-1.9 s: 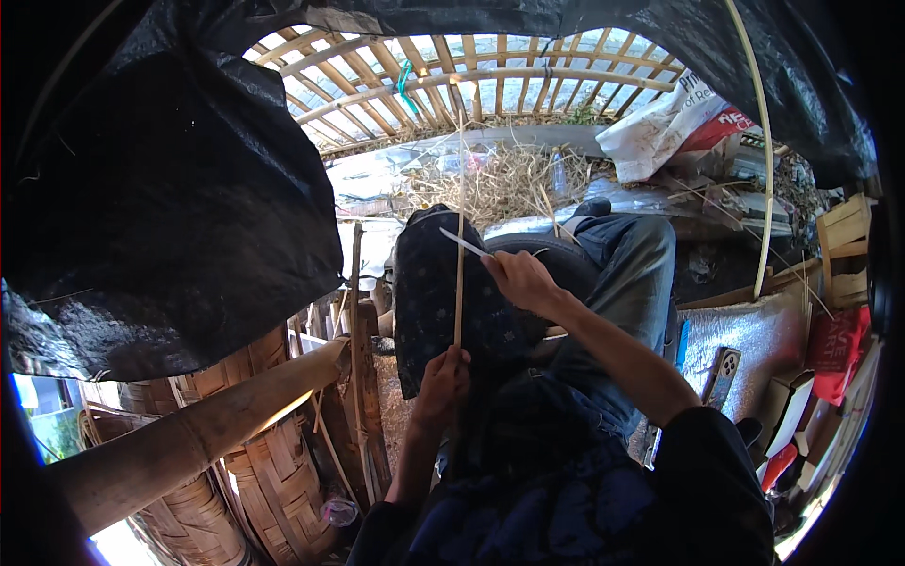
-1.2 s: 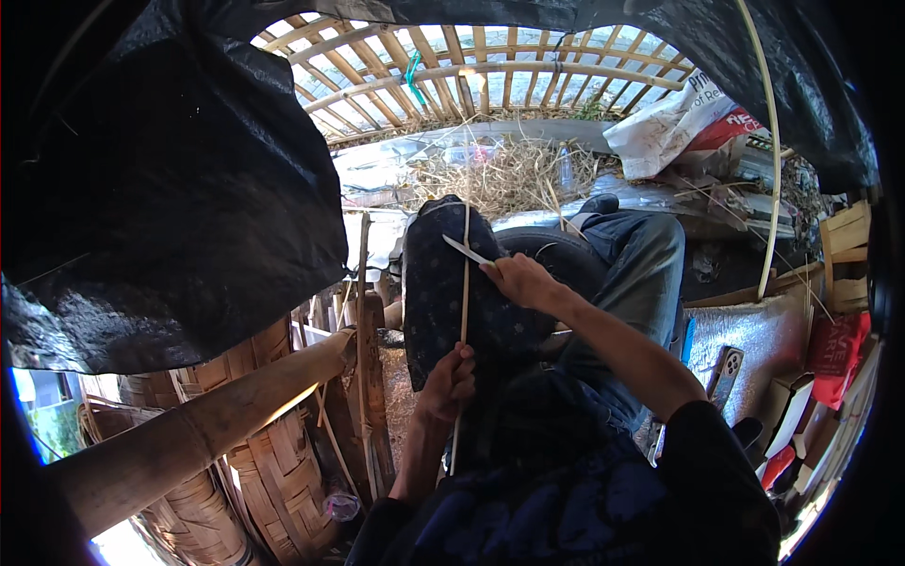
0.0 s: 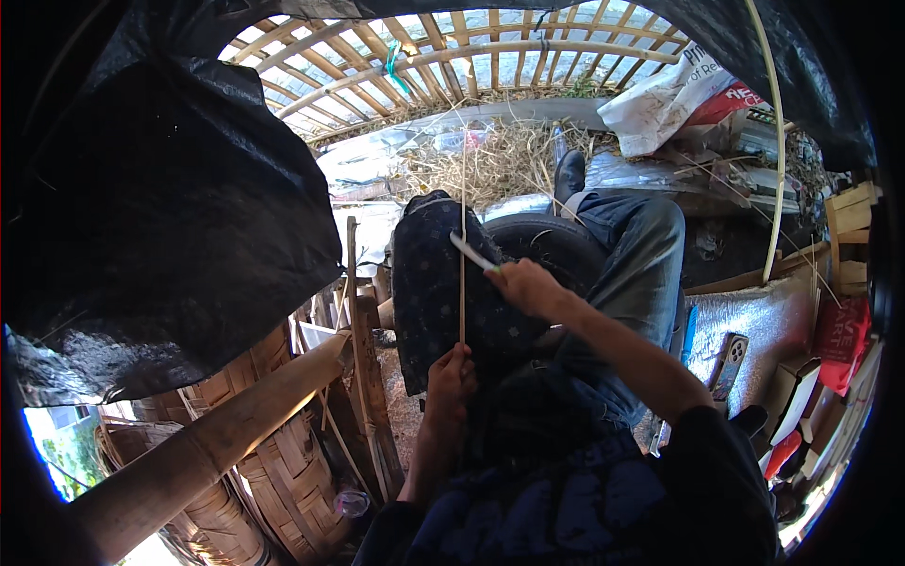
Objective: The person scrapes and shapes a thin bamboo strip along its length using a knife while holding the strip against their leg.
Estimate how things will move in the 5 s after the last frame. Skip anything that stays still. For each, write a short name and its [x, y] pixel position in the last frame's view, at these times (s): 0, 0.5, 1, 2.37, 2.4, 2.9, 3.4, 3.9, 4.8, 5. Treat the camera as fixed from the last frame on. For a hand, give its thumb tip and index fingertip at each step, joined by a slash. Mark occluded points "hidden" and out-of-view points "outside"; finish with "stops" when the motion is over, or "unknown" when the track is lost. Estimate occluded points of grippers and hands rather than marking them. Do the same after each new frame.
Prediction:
thin bamboo strip: [462, 269] [438, 255] [450, 264] [459, 254] [459, 255] [463, 255] [446, 266] stops
knife with green handle: [484, 263] [532, 276] [477, 245] [478, 230] [479, 224] [478, 228] [476, 236] [470, 248] [467, 270] [469, 274]
left hand: [458, 345]/[468, 352] [443, 330]/[460, 349] [449, 331]/[463, 350] [458, 327]/[467, 347] [460, 326]/[468, 346] [462, 329]/[469, 346] [441, 340]/[452, 351] [443, 340]/[450, 349] [445, 337]/[454, 344] [447, 336]/[456, 343]
right hand: [486, 271]/[506, 286] [532, 254]/[533, 265] [488, 243]/[502, 247] [484, 240]/[497, 248] [486, 225]/[501, 233] [490, 234]/[504, 247] [487, 234]/[502, 241] [479, 247]/[496, 256] [476, 272]/[494, 279] [478, 275]/[497, 282]

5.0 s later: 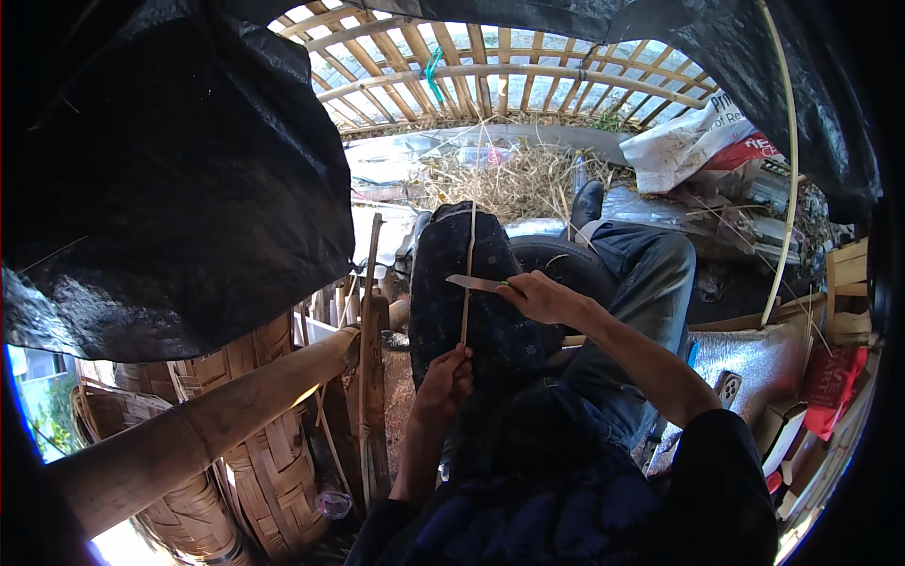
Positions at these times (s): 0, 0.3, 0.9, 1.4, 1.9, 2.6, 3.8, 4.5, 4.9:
thin bamboo strip: [468, 275] [469, 276] [476, 274] [472, 273] [461, 274] [456, 300] [470, 294] [470, 291] [461, 275]
knife with green handle: [489, 286] [489, 297] [508, 245] [488, 291] [489, 250] [485, 252] [495, 319] [491, 288] [495, 237]
left hand: [460, 345]/[469, 353] [459, 344]/[467, 352] [463, 346]/[471, 364] [456, 342]/[467, 363] [444, 340]/[446, 360] [440, 382]/[462, 398] [454, 374]/[455, 382] [458, 364]/[462, 375] [457, 347]/[466, 359]
right hand: [499, 288]/[515, 298] [501, 299]/[512, 309] [515, 246]/[525, 257] [503, 290]/[516, 302] [496, 252]/[506, 260] [495, 254]/[507, 264] [509, 319]/[522, 324] [502, 292]/[513, 302] [506, 241]/[519, 255]

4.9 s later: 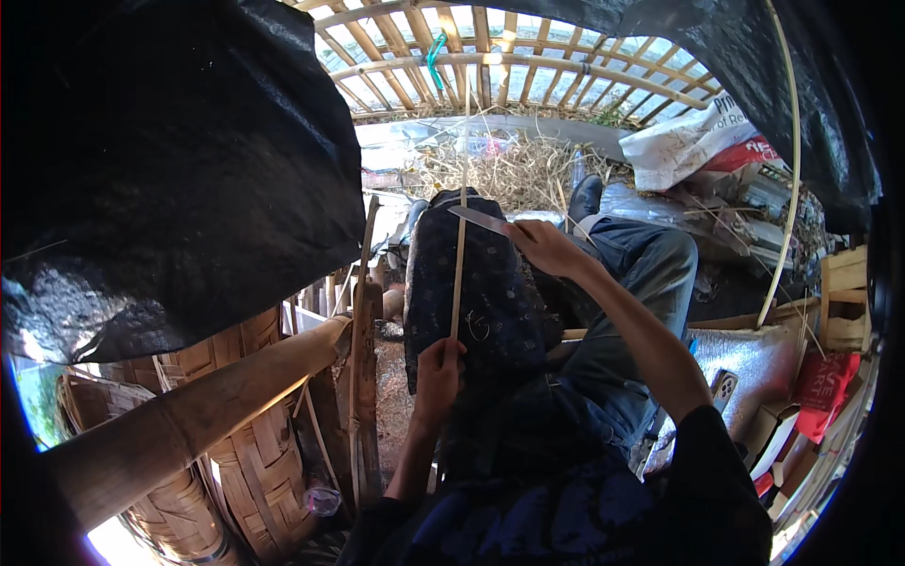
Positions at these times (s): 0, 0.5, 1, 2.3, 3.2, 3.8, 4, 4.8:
thin bamboo strip: [460, 263] [464, 265] [469, 264] [384, 276] [410, 267] [411, 274] [442, 271] [481, 278]
knife with green handle: [495, 225] [480, 278] [488, 242] [521, 289] [478, 291] [480, 245] [543, 215] [523, 234]
left hand: [454, 338]/[463, 351] [456, 343]/[462, 353] [460, 340]/[466, 348] [393, 354]/[405, 366] [411, 352]/[422, 366] [410, 359]/[423, 372] [428, 360]/[435, 369] [454, 365]/[454, 371]
right hand: [506, 229]/[518, 244] [494, 277]/[511, 288] [499, 242]/[513, 248] [530, 297]/[539, 295] [495, 291]/[507, 294] [491, 252]/[502, 261] [551, 225]/[558, 237] [536, 235]/[546, 240]

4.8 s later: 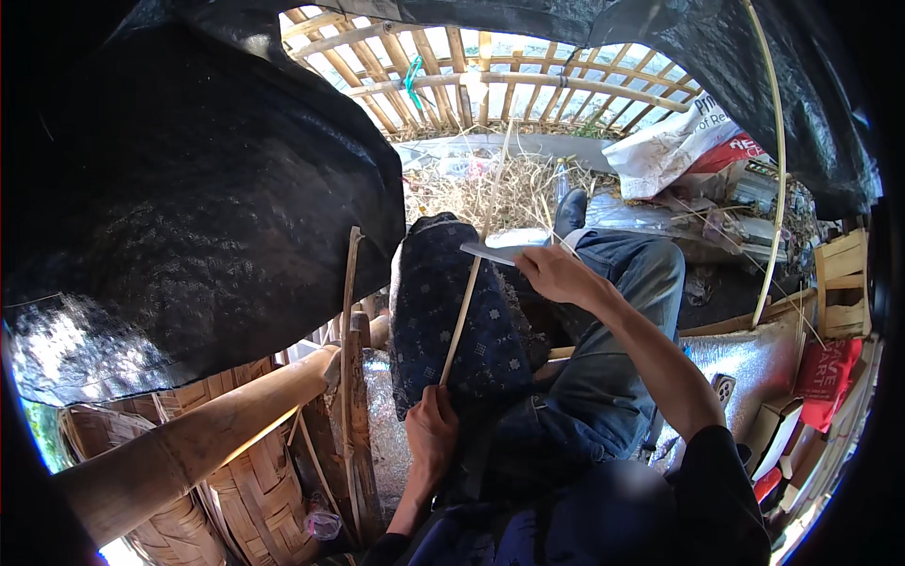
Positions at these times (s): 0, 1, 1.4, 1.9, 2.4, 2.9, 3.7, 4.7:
thin bamboo strip: [465, 304] [468, 303] [472, 305] [468, 304] [468, 301] [466, 305] hidden [445, 298]
knife with green handle: [505, 258] [498, 273] [495, 310] [484, 299] [487, 313] [498, 256] [483, 314] [499, 247]
left hand: [443, 390]/[443, 397] [447, 385]/[446, 392] [451, 384]/[450, 390] [446, 383]/[448, 391] [447, 382]/[449, 393] [450, 388]/[460, 407] unknown
right hand: [518, 258]/[528, 262] [509, 287]/[523, 299] [504, 318]/[519, 323] [498, 305]/[512, 307] [502, 316]/[518, 318] [508, 263]/[521, 268] [494, 321]/[509, 328] [491, 266]/[502, 287]

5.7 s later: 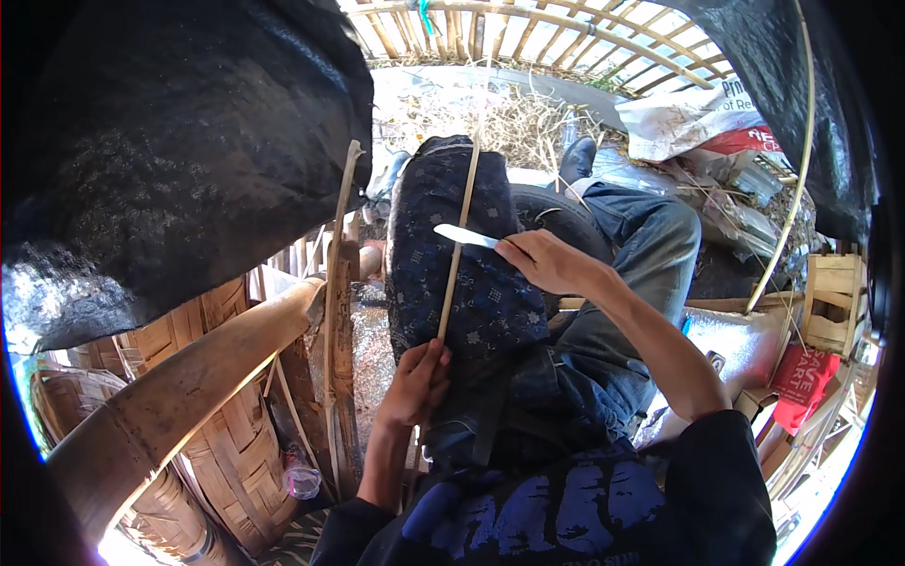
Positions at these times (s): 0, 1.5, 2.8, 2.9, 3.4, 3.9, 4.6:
thin bamboo strip: [457, 255] [460, 240] [450, 242] [459, 234] [447, 242] [456, 248] [449, 236]
knife with green handle: [484, 241] [490, 221] [479, 219] [485, 218] [471, 248] [483, 222] [475, 209]
left hand: [435, 339]/[442, 365] [447, 316]/[456, 340] [433, 320]/[436, 347] [438, 310]/[436, 338] [425, 311]/[444, 332] [437, 340]/[444, 361] [427, 320]/[426, 341]
right hand: [501, 244]/[516, 259] [505, 225]/[517, 247] [494, 225]/[515, 248] [495, 220]/[515, 244] [486, 249]/[503, 262] [494, 225]/[510, 247] [486, 208]/[501, 227]

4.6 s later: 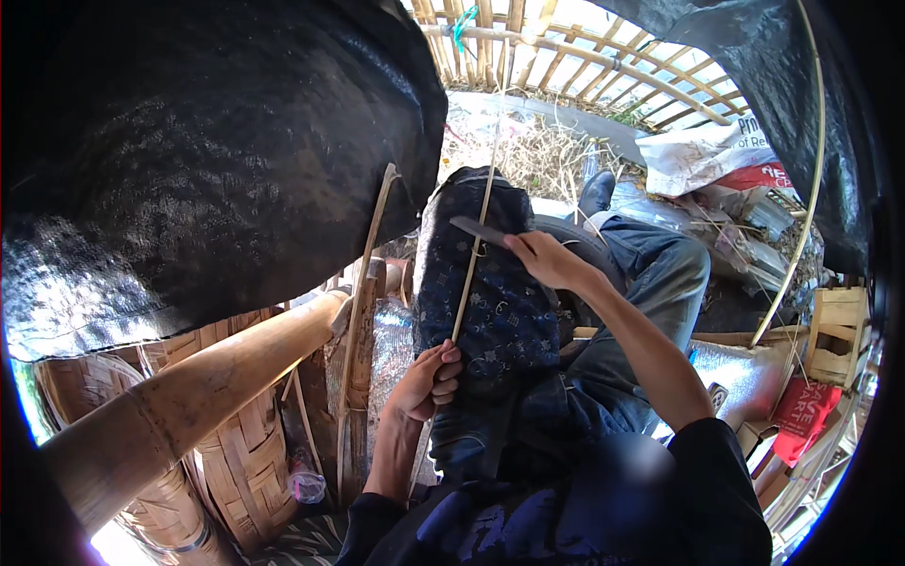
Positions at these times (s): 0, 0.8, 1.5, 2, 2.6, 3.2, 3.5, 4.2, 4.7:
thin bamboo strip: [472, 262] [482, 268] [503, 264] [497, 259] [492, 252] [482, 243] [526, 241] [544, 109] [742, 89]
knife with green handle: [496, 238] [520, 218] [532, 222] [541, 185] [526, 217] [522, 273] [569, 154] [636, 151] [752, 112]
left hand: [447, 340]/[444, 360] [461, 353]/[459, 370] [469, 351]/[463, 364] [464, 347]/[460, 364] [458, 340]/[460, 362] [456, 337]/[461, 357] [461, 349]/[461, 372] [500, 229]/[498, 221] [598, 240]/[596, 246]
right hand: [507, 238]/[520, 256] [534, 219]/[554, 239] [543, 222]/[559, 238] [552, 186]/[565, 201] [540, 219]/[556, 240] [535, 272]/[549, 303] [569, 177]/[588, 167] [637, 168]/[640, 150] [742, 113]/[741, 110]

